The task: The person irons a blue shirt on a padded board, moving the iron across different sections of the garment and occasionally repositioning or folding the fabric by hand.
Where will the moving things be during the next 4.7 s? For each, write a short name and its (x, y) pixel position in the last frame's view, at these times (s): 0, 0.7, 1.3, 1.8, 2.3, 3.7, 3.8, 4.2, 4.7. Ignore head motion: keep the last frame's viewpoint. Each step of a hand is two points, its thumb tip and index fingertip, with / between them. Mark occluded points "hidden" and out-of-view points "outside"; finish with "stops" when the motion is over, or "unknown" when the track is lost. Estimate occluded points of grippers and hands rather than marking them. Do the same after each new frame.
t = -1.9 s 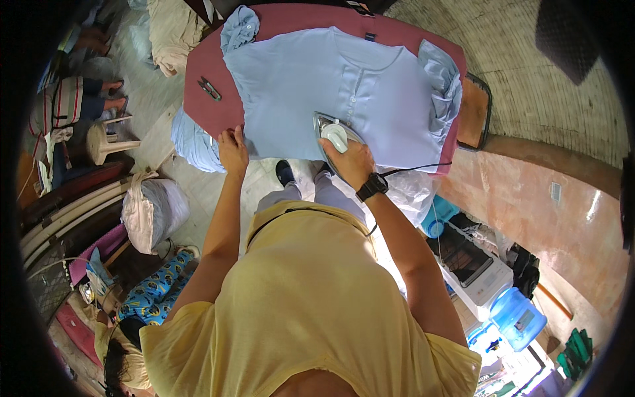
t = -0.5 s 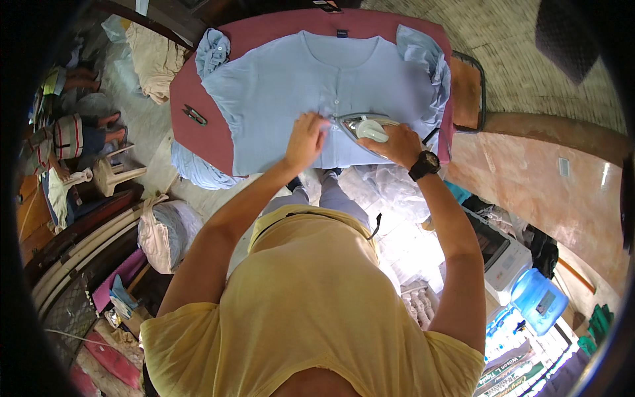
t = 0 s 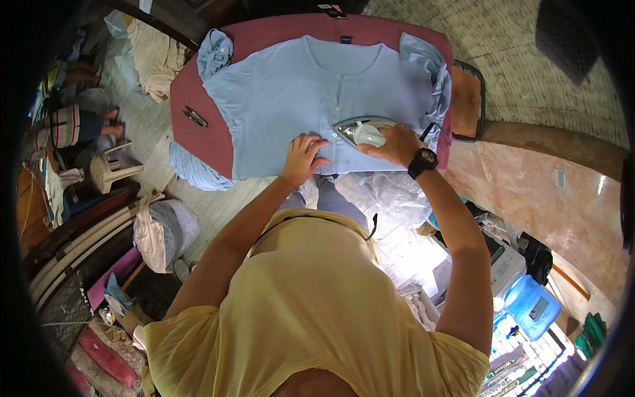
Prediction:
white clothes iron: (365, 134) (369, 121) (393, 100) (388, 107) (475, 136) (474, 112) stops
light blue button shirt: (325, 104) (325, 104) (325, 104) (325, 104) (343, 105) (322, 113) (319, 121) (274, 182) (224, 313)
left hand: (327, 160)/(328, 143) (324, 137)/(326, 123) (337, 125)/(333, 100) (333, 124)/(330, 100) (371, 58)/(373, 44) (368, 60)/(366, 57) (351, 72)/(348, 68) (88, 283)/(86, 274) (42, 288)/(42, 287)
right hand: (361, 151)/(373, 138) (364, 137)/(377, 127) (395, 77)/(398, 93) (386, 88)/(391, 102) (478, 115)/(473, 129) (438, 55)/(447, 54) (475, 57)/(481, 56) (543, 130)/(546, 109) (542, 252)/(555, 232)

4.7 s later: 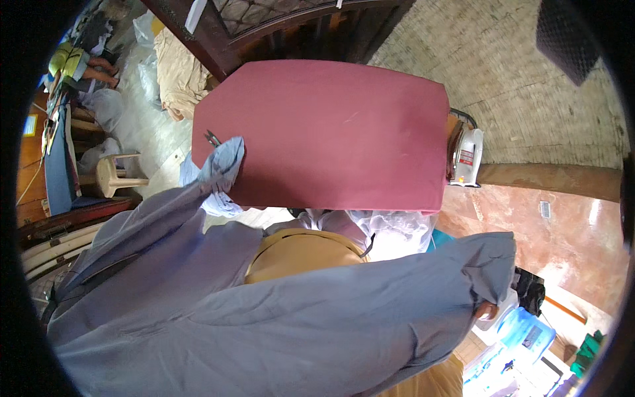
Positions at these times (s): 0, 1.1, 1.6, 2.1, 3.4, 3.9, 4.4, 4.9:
white clothes iron: (466, 156) (466, 156) (466, 156) (466, 156) (466, 156) (466, 156) (465, 158) (403, 138)
light blue button shirt: (238, 313) (305, 133) (298, 131) (297, 127) (300, 137) stops
left hand: (37, 257)/(37, 257) (291, 70)/(290, 65) (343, 111)/(340, 100) (368, 101)/(367, 95) (376, 121)/(381, 110) (387, 147)/(392, 130) (397, 152)/(407, 142) (349, 97)/(350, 88)
right hand: (524, 272)/(536, 255) (415, 127)/(428, 131) (410, 137)/(415, 132) (388, 137)/(392, 135) (398, 139)/(407, 133) (398, 131)/(401, 124) (471, 141)/(479, 153) (398, 132)/(413, 128)

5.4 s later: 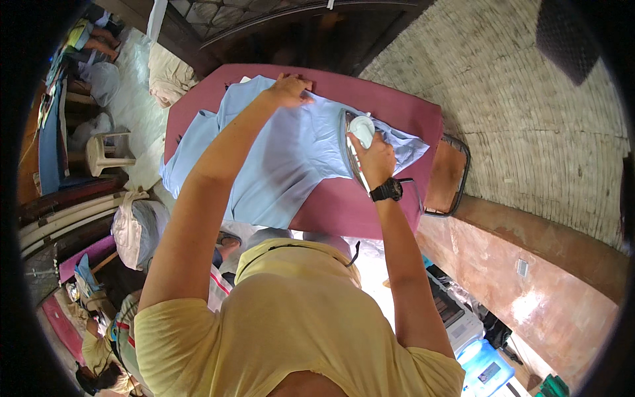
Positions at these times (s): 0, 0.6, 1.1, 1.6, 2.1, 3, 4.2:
white clothes iron: (360, 147) (327, 116) (345, 175) (316, 120) (313, 118) (335, 158) (311, 115)
left hand: (312, 103)/(309, 91) (296, 93)/(289, 90) (296, 87)/(293, 87) (294, 71)/(290, 75) (293, 71)/(290, 70) (303, 172)/(307, 167) (293, 79)/(291, 75)
right hand: (352, 133)/(374, 142) (313, 105)/(338, 107) (332, 174)/(353, 169) (302, 100)/(327, 105) (298, 104)/(325, 108) (326, 162)/(347, 153) (299, 103)/(323, 109)

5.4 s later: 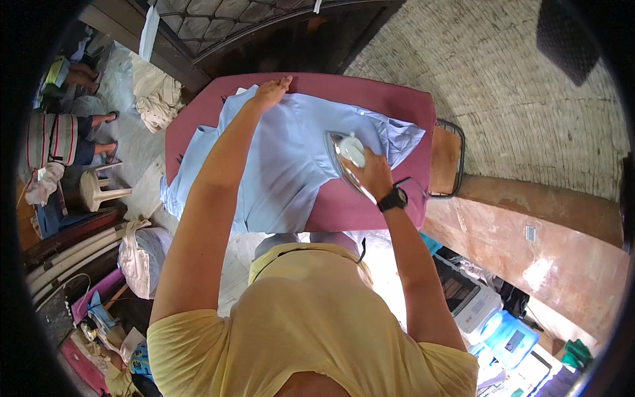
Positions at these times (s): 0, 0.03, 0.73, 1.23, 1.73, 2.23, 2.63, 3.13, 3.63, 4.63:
white clothes iron: (351, 160) (347, 153) (314, 114) (285, 98) (307, 119) (330, 158) (313, 130) (319, 118) (352, 129) (444, 167)
light blue button shirt: (276, 161) (276, 161) (276, 161) (276, 161) (276, 161) (276, 161) (276, 161) (276, 161) (276, 161) (252, 182)
left hand: (290, 78)/(285, 86) (288, 78)/(284, 86) (263, 97)/(255, 93) (256, 85)/(249, 88) (262, 82)/(254, 82) (286, 99)/(279, 94) (279, 85)/(278, 89) (278, 76)/(278, 88) (281, 75)/(277, 88) (277, 170)/(273, 175)
right hand: (345, 163)/(362, 160) (338, 155)/(356, 151) (305, 118)/(324, 109) (282, 105)/(300, 94) (295, 121)/(312, 113) (323, 169)/(340, 158) (301, 131)/(319, 123) (303, 119)/(324, 117) (341, 124)/(358, 127) (445, 146)/(453, 152)

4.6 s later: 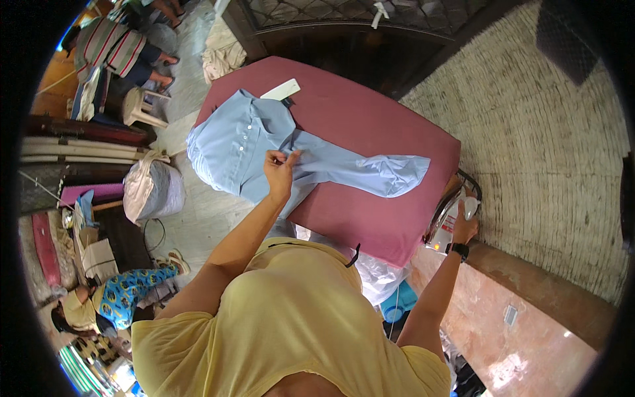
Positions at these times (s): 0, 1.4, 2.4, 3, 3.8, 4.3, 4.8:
light blue button shirt: (268, 151) (95, 273) (127, 192) (156, 170) (267, 131) (292, 145) (300, 153)
left hand: (295, 152)/(290, 156) (70, 315)/(61, 291) unknown
right hand: (460, 202)/(468, 213) (185, 228)/(172, 219) (237, 199)/(226, 176) (254, 113)/(254, 102) (419, 130)/(405, 118) (415, 126)/(427, 127) (425, 139)/(431, 145)

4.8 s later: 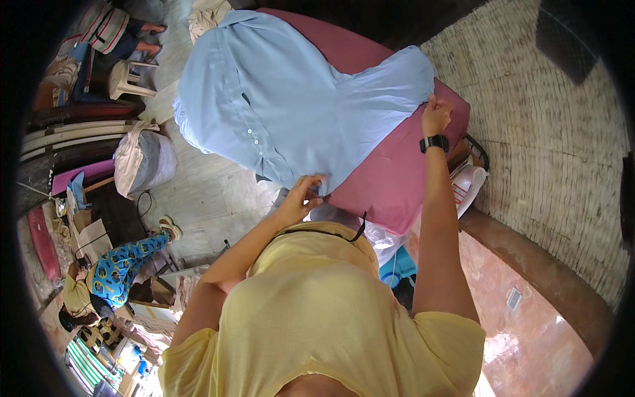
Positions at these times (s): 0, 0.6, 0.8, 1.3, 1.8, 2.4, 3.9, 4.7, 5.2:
white clothes iron: (466, 187) (466, 187) (466, 187) (466, 187) (466, 187) (471, 178) (459, 188) (456, 183) (372, 123)
light blue button shirt: (288, 109) (293, 104) (284, 102) (291, 92) (296, 90) (294, 96) stops
left hand: (321, 200)/(321, 177) (350, 173)/(353, 161) (353, 99)/(356, 89) (349, 76)/(349, 65) (355, 74)/(365, 70) (374, 125)/(382, 116) (371, 142)/(386, 131) (360, 93)/(366, 76) (348, 71)/(345, 64)
right hand: (428, 97)/(435, 103) (403, 110)/(414, 109) (385, 112)/(393, 104) (365, 122)/(386, 107) (399, 109)/(411, 111) (450, 169)/(462, 172) (361, 154)/(367, 159) (464, 167)/(467, 178) (363, 113)/(383, 126)

